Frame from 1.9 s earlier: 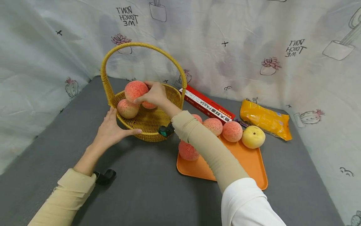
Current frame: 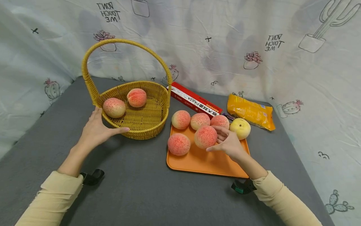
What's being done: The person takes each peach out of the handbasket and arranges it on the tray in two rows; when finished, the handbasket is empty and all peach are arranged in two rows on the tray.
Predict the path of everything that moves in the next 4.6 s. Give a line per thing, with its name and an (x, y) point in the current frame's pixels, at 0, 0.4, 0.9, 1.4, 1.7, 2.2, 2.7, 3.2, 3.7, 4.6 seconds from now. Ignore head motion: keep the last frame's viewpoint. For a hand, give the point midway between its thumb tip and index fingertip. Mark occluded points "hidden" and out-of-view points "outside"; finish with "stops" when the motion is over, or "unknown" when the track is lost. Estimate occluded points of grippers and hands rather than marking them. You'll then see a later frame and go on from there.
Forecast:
pink peach: (206, 137) (204, 144) (201, 147) stops
right hand: (207, 138) (205, 145) (202, 148) (203, 134) (195, 128) (170, 114) (139, 97) (136, 90) (138, 93) (132, 98)

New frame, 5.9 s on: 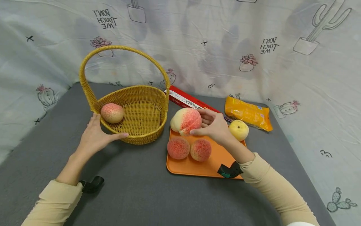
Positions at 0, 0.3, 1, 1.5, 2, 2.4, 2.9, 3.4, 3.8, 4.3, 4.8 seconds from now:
pink peach: (187, 121) (209, 132) (228, 146) (224, 150) (222, 151) (222, 151) stops
right hand: (190, 120) (212, 131) (229, 146) (225, 151) (223, 151) (223, 150) (221, 150) (220, 133) (194, 126) (145, 110) (117, 104)

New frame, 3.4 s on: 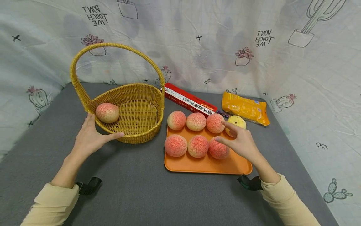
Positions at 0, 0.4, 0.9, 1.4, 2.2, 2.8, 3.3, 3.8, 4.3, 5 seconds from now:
pink and cream peach: (107, 113) (107, 113) (107, 113) (107, 113) (107, 113) (106, 112) (106, 113) (110, 113) (117, 105) (131, 107)
right hand: (217, 130) (191, 123) (141, 109) (112, 103) (107, 96) (102, 107) (102, 112) (107, 115) (114, 106) (131, 105)

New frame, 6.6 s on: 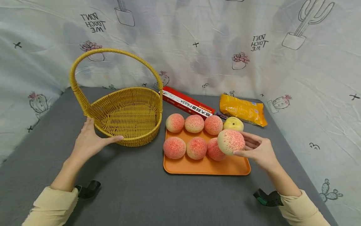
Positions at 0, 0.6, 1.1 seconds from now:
pink and cream peach: (231, 142) (241, 150) (238, 151)
right hand: (235, 143) (244, 150) (240, 151)

